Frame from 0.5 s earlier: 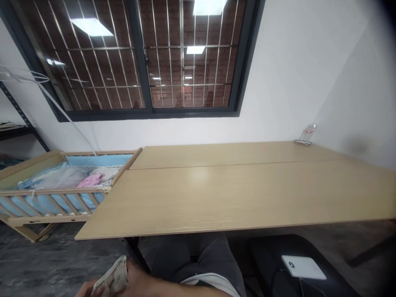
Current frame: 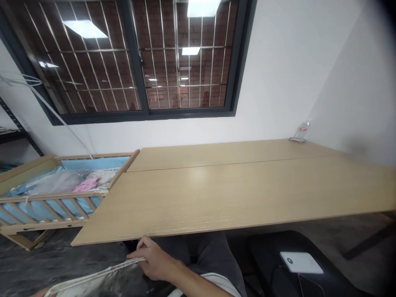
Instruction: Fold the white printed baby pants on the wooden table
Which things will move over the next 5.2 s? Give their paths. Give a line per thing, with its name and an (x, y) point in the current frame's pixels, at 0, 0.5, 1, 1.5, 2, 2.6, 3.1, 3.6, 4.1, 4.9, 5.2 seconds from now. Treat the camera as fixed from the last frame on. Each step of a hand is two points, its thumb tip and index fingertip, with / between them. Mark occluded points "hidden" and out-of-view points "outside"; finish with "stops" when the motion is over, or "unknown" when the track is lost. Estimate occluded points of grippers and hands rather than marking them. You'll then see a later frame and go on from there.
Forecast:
white printed baby pants: (99, 284) (154, 220) (186, 207) (189, 209) (188, 199) (185, 194) (186, 196) (182, 197) (173, 201) (170, 203) (169, 196)
right hand: (137, 262)/(125, 257) (186, 188)/(180, 183) (202, 181)/(199, 176) (199, 190)/(196, 191) (198, 178)/(194, 175) (199, 169)/(199, 169) (198, 170)/(199, 171) (191, 162)/(193, 161) (172, 168)/(173, 164) (163, 175)/(162, 172) (154, 226)/(143, 215)

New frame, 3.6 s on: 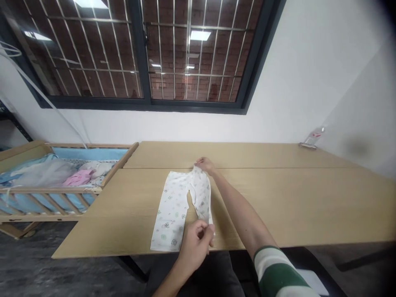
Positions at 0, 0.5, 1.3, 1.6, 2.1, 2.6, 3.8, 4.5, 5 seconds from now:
white printed baby pants: (184, 206) (174, 211) (171, 213) (171, 208) (171, 214) (173, 210) (186, 214) (190, 199) (188, 194)
left hand: (214, 222)/(210, 237) (168, 238)/(167, 255) (163, 255)/(162, 243) (172, 264)/(171, 245) (176, 263)/(174, 241) (179, 264)/(177, 242) (167, 259)/(184, 251) (180, 186)/(184, 185) (183, 177)/(183, 175)
right hand: (195, 164)/(198, 162) (174, 168)/(176, 164) (164, 177)/(163, 174) (151, 247)/(138, 231) (161, 215)/(156, 202) (175, 183)/(171, 176) (202, 255)/(190, 252) (199, 187)/(198, 179) (194, 179)/(192, 175)

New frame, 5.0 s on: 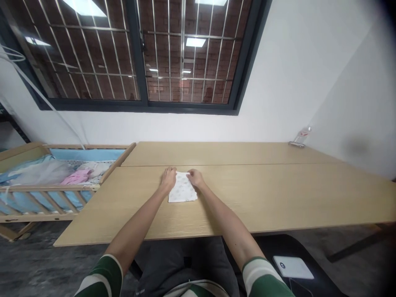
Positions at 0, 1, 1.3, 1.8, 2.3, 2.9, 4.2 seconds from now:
left hand: (177, 173)/(177, 171) (183, 217)/(180, 205) (183, 216)/(180, 205) (169, 204)/(172, 207) (173, 203)/(172, 198) (171, 180)/(169, 182) (177, 191)/(175, 180)
right hand: (188, 174)/(187, 172) (172, 191)/(168, 183) (174, 185)/(172, 176) (184, 197)/(182, 189) (187, 194)/(185, 194) (188, 180)/(191, 175) (183, 191)/(182, 180)

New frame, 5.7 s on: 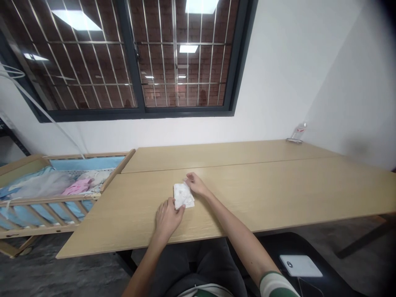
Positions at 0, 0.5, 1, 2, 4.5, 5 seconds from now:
white printed baby pants: hidden hidden hidden hidden (96, 281) (182, 195)
left hand: (181, 205)/(176, 202) (202, 218)/(189, 200) (200, 218)/(188, 202) (180, 196)/(175, 197) unknown
right hand: (184, 178)/(186, 175) (175, 203)/(167, 197) (181, 196)/(175, 188) (187, 190)/(186, 186) (141, 237)/(135, 235) (200, 163)/(197, 163)

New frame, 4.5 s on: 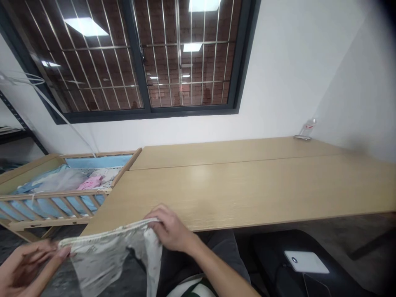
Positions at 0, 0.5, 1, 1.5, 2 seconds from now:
white printed baby pants: (114, 256) (187, 189) (189, 199) (189, 193) (187, 194)
right hand: (151, 223)/(145, 221) (203, 159)/(201, 159) unknown

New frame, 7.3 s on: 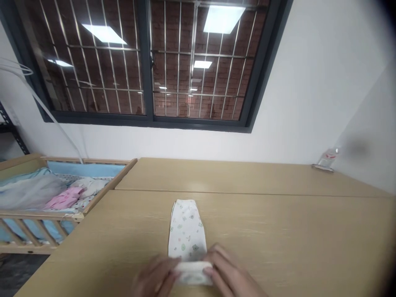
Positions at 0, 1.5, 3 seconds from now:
white printed baby pants: (187, 239) (185, 220) (185, 213)
right hand: (205, 269)/(198, 268) (176, 239)/(167, 228) (195, 215)/(193, 216)

